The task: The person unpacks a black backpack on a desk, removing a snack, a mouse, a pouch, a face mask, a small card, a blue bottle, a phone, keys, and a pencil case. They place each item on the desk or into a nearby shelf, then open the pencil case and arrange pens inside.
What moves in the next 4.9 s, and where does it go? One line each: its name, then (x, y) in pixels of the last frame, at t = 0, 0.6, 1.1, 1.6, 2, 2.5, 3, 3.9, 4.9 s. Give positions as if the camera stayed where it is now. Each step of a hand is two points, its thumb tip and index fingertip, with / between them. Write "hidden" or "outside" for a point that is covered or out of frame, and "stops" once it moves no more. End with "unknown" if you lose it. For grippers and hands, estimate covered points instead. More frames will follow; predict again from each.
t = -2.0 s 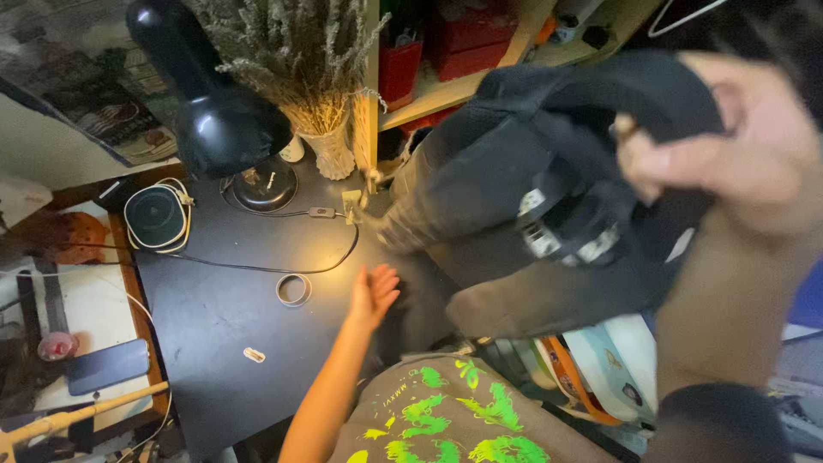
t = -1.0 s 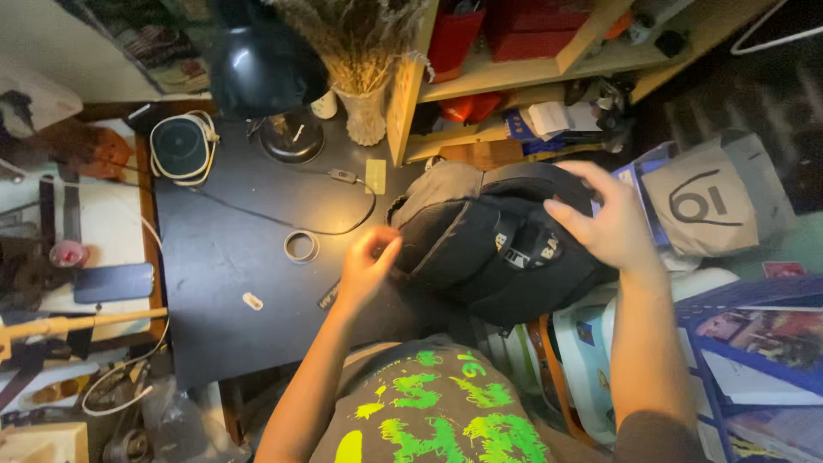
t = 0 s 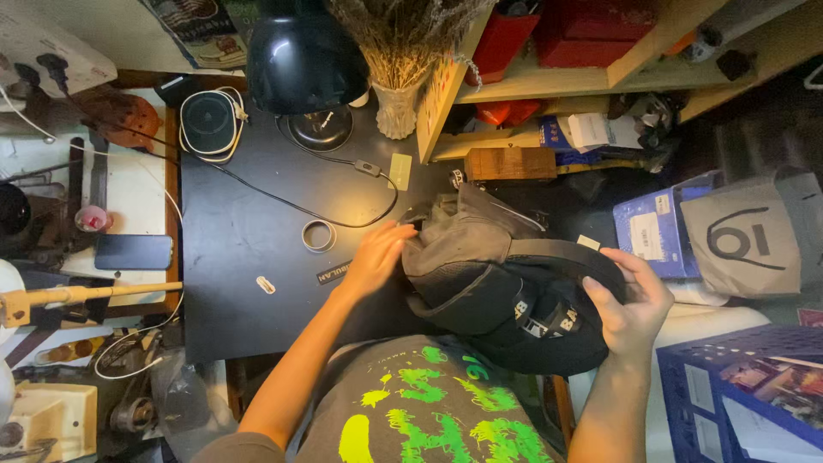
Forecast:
black Nike backpack: (508, 280) (498, 279) (493, 282) (545, 251) (540, 228) (524, 206) (517, 192) (518, 180) (528, 175)
roll of tape: (318, 235) (260, 223) stops
left hand: (406, 240)/(417, 226) (272, 240)/(277, 229) (350, 243)/(349, 244) (434, 351)/(432, 312) (403, 267)/(381, 240) (422, 241)/(408, 226) (425, 239)/(412, 222) (433, 179)/(428, 163) (467, 131)/(465, 126)
right hand: (589, 279)/(603, 253) (599, 285)/(588, 259) (525, 294)/(512, 244) (795, 200)/(818, 194) outside (666, 191)/(664, 124) (589, 135)/(598, 97) (601, 222)/(599, 210) (556, 202)/(563, 208)

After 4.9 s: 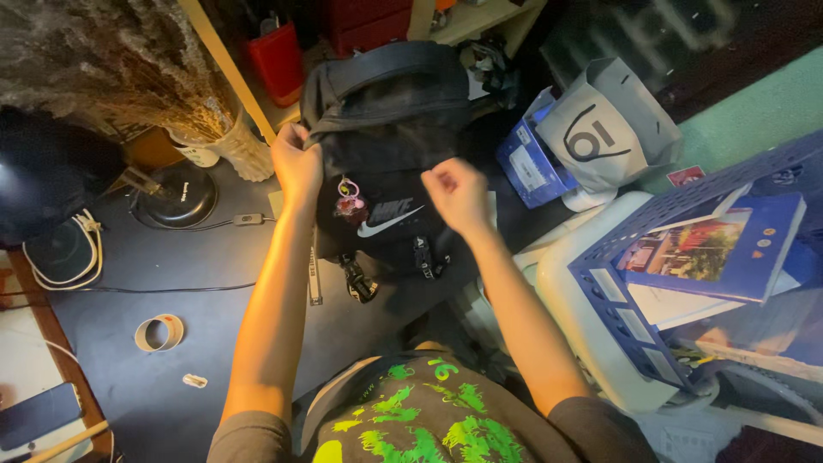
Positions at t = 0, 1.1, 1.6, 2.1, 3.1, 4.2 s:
orange snack in clear wrapper: hidden hidden hidden hidden (400, 197) (386, 226)
left hand: (314, 144)/(308, 141) (346, 175)/(331, 203) (366, 207)/(364, 196) (371, 194)/(373, 191) (370, 190)/(369, 185) (348, 268)/(345, 227)
right hand: (423, 174)/(432, 176) (460, 184)/(467, 189) (461, 189)/(471, 185) (400, 214)/(406, 185) (407, 207)/(398, 180) (416, 171)/(420, 172)

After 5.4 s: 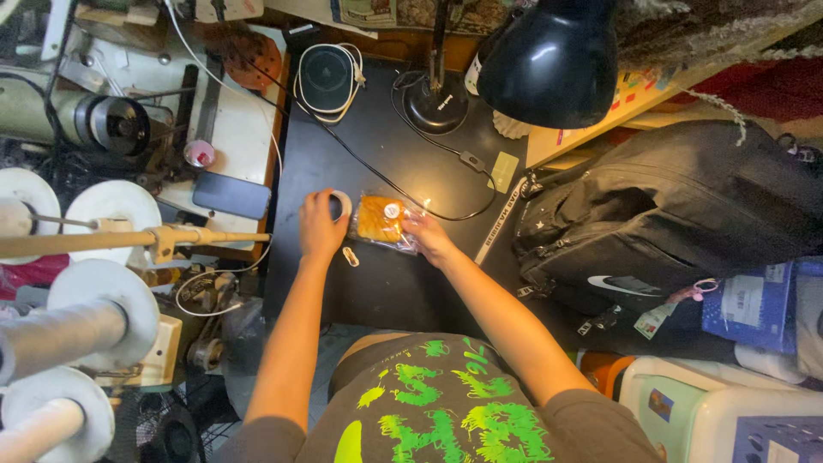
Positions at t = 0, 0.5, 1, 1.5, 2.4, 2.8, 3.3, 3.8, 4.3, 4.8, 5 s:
black Nike backpack: (656, 219) (656, 219) (656, 219) (656, 219) (656, 219) (656, 219) (708, 212) (700, 218) (724, 221) (797, 229) (820, 229)
roll of tape: (334, 206) (300, 246) (314, 244) (336, 245) stops
small flat white clip: (350, 256) (350, 256) (374, 259) (458, 293) hidden hidden hidden hidden hidden hidden hidden
orange snack in clear wrapper: (385, 220) (347, 175) stops
dark rectangular card case: hidden hidden hidden hidden hidden hidden hidden hidden hidden (820, 282) (755, 286)
left hand: (344, 214)/(329, 188) (313, 252)/(291, 231) (331, 251)/(308, 226) (434, 238)/(423, 209) outside outside (770, 291)/(759, 271) (712, 251)/(699, 252) (717, 254)/(680, 258) (714, 252)/(712, 231) (716, 291)/(715, 274)
right hand: (403, 223)/(401, 213) (366, 216)/(375, 207) (387, 267)/(383, 257) (468, 299)/(473, 296) outside outside (749, 281)/(744, 271) (682, 286)/(672, 281) (656, 280)/(647, 272) (819, 278)/outside (785, 274)/(775, 265)

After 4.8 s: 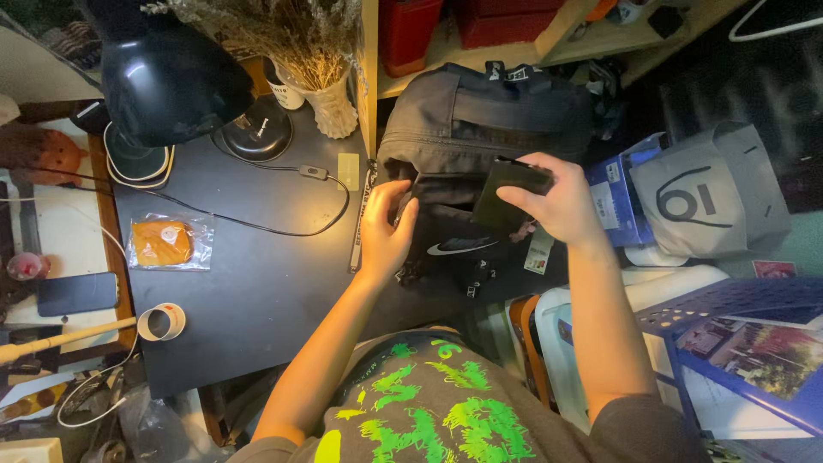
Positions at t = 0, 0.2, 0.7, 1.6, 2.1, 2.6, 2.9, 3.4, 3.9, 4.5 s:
black Nike backpack: (478, 154) (485, 150) (485, 155) (499, 173) (495, 167) (487, 164) (488, 154) (488, 154) (488, 154) (495, 171)
dark rectangular card case: (511, 195) (475, 218) (302, 247) (300, 259) stops
small black oval mouse: hidden hidden hidden hidden hidden (473, 205) (384, 242) (270, 278) (267, 277) (277, 276)
left hand: (418, 204)/(411, 184) (440, 237)/(442, 220) (298, 252)/(299, 247) (312, 261)/(302, 252) (424, 277)/(415, 255) (406, 260)/(398, 246) (382, 257)/(386, 237) (276, 275)/(274, 274) (263, 273)/(249, 277) (443, 262)/(441, 250)
right hand: (499, 195)/(503, 177) (477, 201)/(474, 195) (482, 196)/(480, 194) (467, 229)/(463, 231) (467, 238)/(468, 239) (489, 225)/(475, 203) (402, 253)/(399, 229) (384, 290)/(376, 273) (390, 286)/(385, 271) (470, 273)/(461, 270)

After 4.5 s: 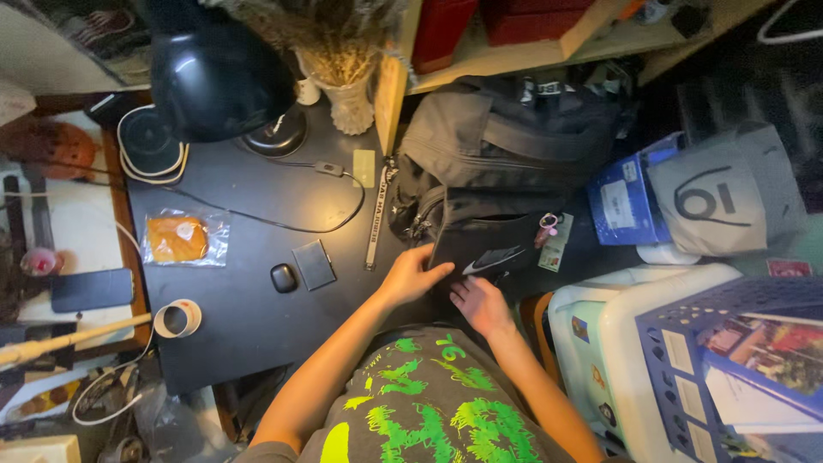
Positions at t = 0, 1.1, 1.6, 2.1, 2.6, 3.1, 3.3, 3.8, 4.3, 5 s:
black Nike backpack: (502, 174) (492, 155) stops
left hand: (452, 267)/(449, 254) (441, 140)/(452, 139) (447, 131)/(456, 133) (446, 126)/(456, 125) (446, 130)/(455, 131) (447, 141)/(456, 139) (448, 138)/(458, 140) (445, 138)/(456, 138) (449, 140)/(461, 139) (455, 143)/(464, 145)
right hand: (476, 276)/(467, 273) (552, 248)/(562, 246) (551, 215)/(567, 228) (553, 219)/(564, 237) (558, 226)/(570, 240) (561, 234)/(583, 229) (563, 231)/(581, 225) (562, 234)/(578, 226) (594, 224)/(609, 233) (458, 223)/(478, 222)

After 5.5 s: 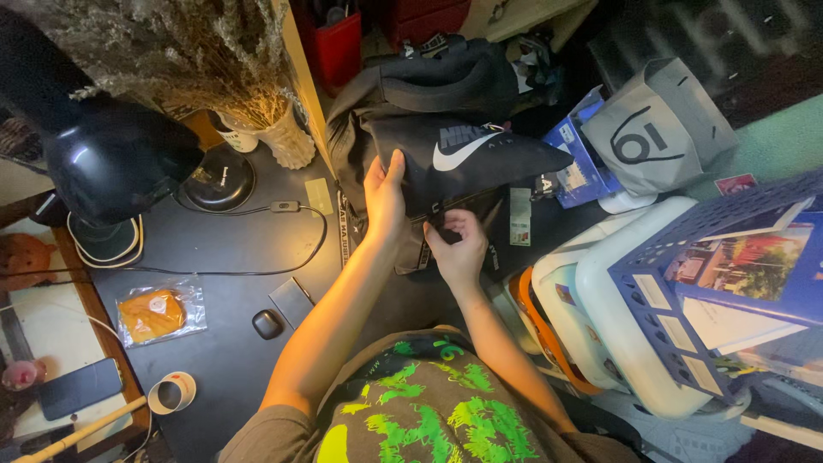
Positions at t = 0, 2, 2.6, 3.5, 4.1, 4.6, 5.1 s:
black Nike backpack: (440, 154) (445, 159) (430, 149) (423, 153) (430, 154) stops
left hand: (396, 154)/(406, 153) (444, 49)/outside (369, 196)/(366, 197) (350, 227)/(346, 219) (378, 215)/(368, 216) (408, 236)/(402, 232) (434, 263)/(436, 259)
right hand: (425, 224)/(444, 216) (384, 246)/(378, 232) (384, 216)/(391, 211) (381, 238)/(392, 240) (492, 202)/(496, 206) (496, 203)/(499, 200) (457, 237)/(453, 232)

